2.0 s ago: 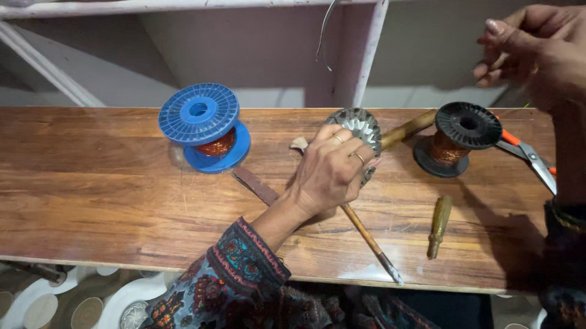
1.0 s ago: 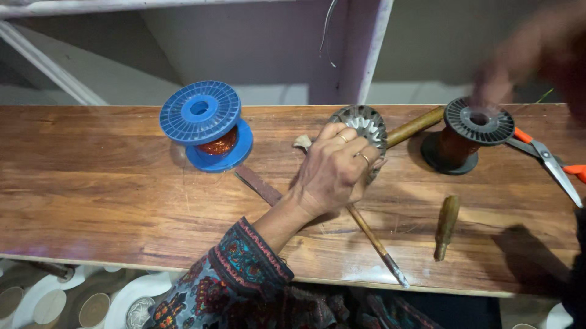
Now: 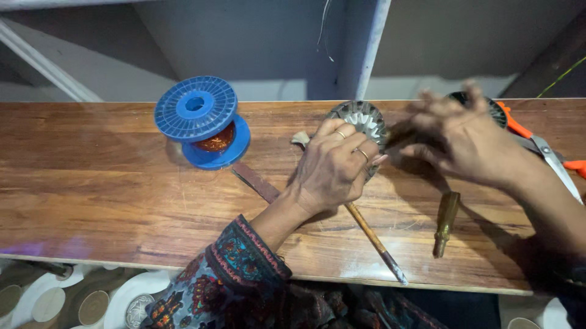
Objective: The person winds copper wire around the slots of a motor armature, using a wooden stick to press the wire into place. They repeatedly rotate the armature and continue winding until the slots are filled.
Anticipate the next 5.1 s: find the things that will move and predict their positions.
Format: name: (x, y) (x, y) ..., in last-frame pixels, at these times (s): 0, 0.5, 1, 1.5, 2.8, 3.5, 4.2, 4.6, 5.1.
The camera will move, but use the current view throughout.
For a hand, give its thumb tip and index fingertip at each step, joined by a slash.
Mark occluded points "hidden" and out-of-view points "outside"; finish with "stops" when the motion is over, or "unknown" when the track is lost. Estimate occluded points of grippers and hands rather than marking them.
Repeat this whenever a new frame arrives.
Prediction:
slotted metal motor armature: (356, 138) (355, 139) (360, 137) (357, 138) (342, 146) (344, 151) stops
left hand: (371, 158)/(373, 152) (364, 161)/(372, 151) (373, 164)/(379, 152) (368, 166)/(373, 161) (365, 150)/(362, 155) (306, 102)/(308, 116) (307, 101)/(309, 115) (313, 101)/(316, 114) (316, 107)/(317, 120)
right hand: (420, 159)/(413, 126) (492, 45)/(484, 17) (493, 175)/(482, 136) (497, 201)/(492, 146) (348, 167)/(346, 148) (343, 164)/(334, 143) (347, 153)/(339, 139) (358, 137)/(345, 131) (369, 145)/(357, 134)

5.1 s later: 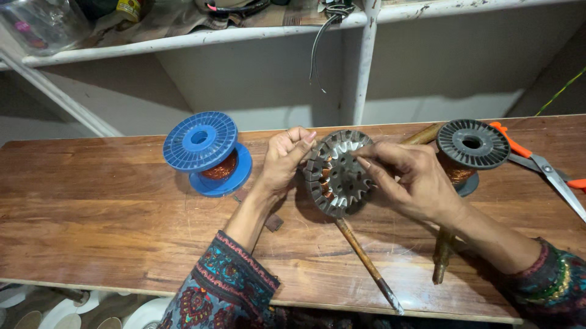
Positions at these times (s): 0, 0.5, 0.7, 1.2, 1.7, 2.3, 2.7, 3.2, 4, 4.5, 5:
left hand: (316, 133)/(318, 144) (317, 138)/(322, 146) (326, 151)/(328, 153) (311, 150)/(311, 141) (308, 144)/(304, 133) (342, 165)/(345, 167) (301, 124)/(308, 133) (295, 124)/(302, 132) (311, 133)/(313, 141) (316, 145)/(319, 149) (310, 137)/(308, 132)
right hand: (365, 167)/(354, 157) (376, 164)/(356, 154) (379, 176)/(358, 178) (382, 177)/(362, 175) (389, 222)/(373, 234) (359, 175)/(348, 174) (344, 176)/(333, 164) (344, 175)/(334, 162) (353, 166)/(341, 165) (368, 169)/(355, 180) (357, 213)/(371, 233)

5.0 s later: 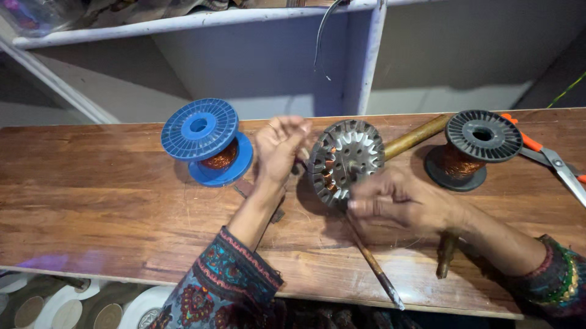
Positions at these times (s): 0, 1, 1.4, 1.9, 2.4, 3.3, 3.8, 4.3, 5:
left hand: (310, 127)/(308, 122) (315, 129)/(320, 136) (310, 117)/(310, 126) (313, 126)/(316, 130) (312, 134)/(316, 132) (332, 145)/(340, 152) (296, 116)/(301, 123) (306, 121)/(313, 130) (307, 125)/(312, 132)
right hand: (357, 207)/(370, 228) (358, 160)/(345, 158) (353, 166)/(342, 158) (361, 157)/(352, 155) (366, 162)/(366, 186) (361, 155)/(346, 162) (351, 168)/(340, 168) (363, 156)/(355, 162) (382, 143)/(365, 156)

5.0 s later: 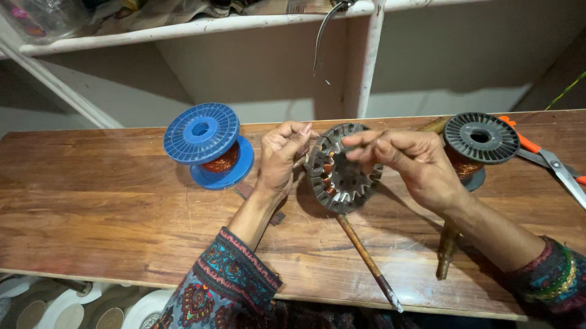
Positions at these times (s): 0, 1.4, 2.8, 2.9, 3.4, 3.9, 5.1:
thin copper wire strand: hidden hidden (318, 160) (318, 161) hidden hidden (338, 159)
left hand: (307, 129)/(312, 136) (384, 203)/(371, 199) (284, 116)/(299, 129) (285, 116)/(299, 128) (300, 126)/(311, 141) (316, 147)/(321, 146) (308, 146)/(324, 152)
right hand: (382, 148)/(364, 161) (428, 153)/(422, 176) (346, 177)/(336, 165) (347, 179)/(337, 167) (356, 169)/(351, 161) (384, 155)/(372, 172) (354, 173)/(339, 169)

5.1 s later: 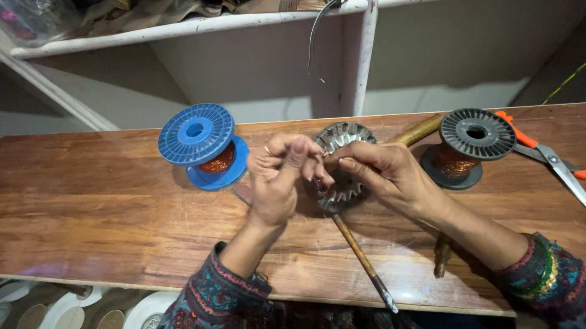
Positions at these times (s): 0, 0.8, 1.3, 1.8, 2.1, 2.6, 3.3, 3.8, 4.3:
thin copper wire strand: (327, 154) hidden hidden hidden (336, 150) (317, 143) (313, 157) hidden hidden
left hand: (296, 141)/(312, 147) (302, 130)/(309, 132) (309, 138)/(310, 133) (366, 192)/(361, 185) (337, 163)/(342, 168) (291, 126)/(297, 131) (284, 123)/(288, 132) (299, 124)/(301, 131) (310, 135)/(316, 141)
right hand: (344, 167)/(330, 164) (361, 148)/(348, 148) (365, 162)/(359, 181) (405, 173)/(391, 191) (371, 145)/(353, 151) (345, 168)/(329, 163) (344, 173)/(330, 168) (360, 151)/(345, 149) (362, 157)/(354, 150)

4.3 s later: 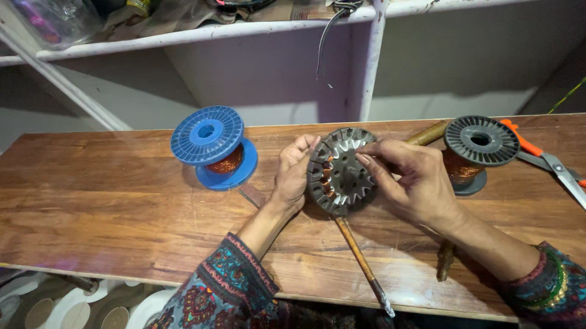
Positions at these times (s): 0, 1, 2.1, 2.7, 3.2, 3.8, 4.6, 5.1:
left hand: (317, 139)/(322, 145) (317, 152)/(321, 145) (315, 142)/(306, 130) (348, 174)/(357, 172) (290, 125)/(299, 134) (289, 118)/(298, 132) (312, 134)/(318, 145) (317, 132)/(321, 146)
right hand: (367, 162)/(360, 155) (391, 156)/(382, 163) (459, 216)/(453, 224) (353, 172)/(347, 174) (352, 172)/(344, 166) (349, 178)/(342, 168) (353, 170)/(347, 167) (363, 165)/(365, 168)

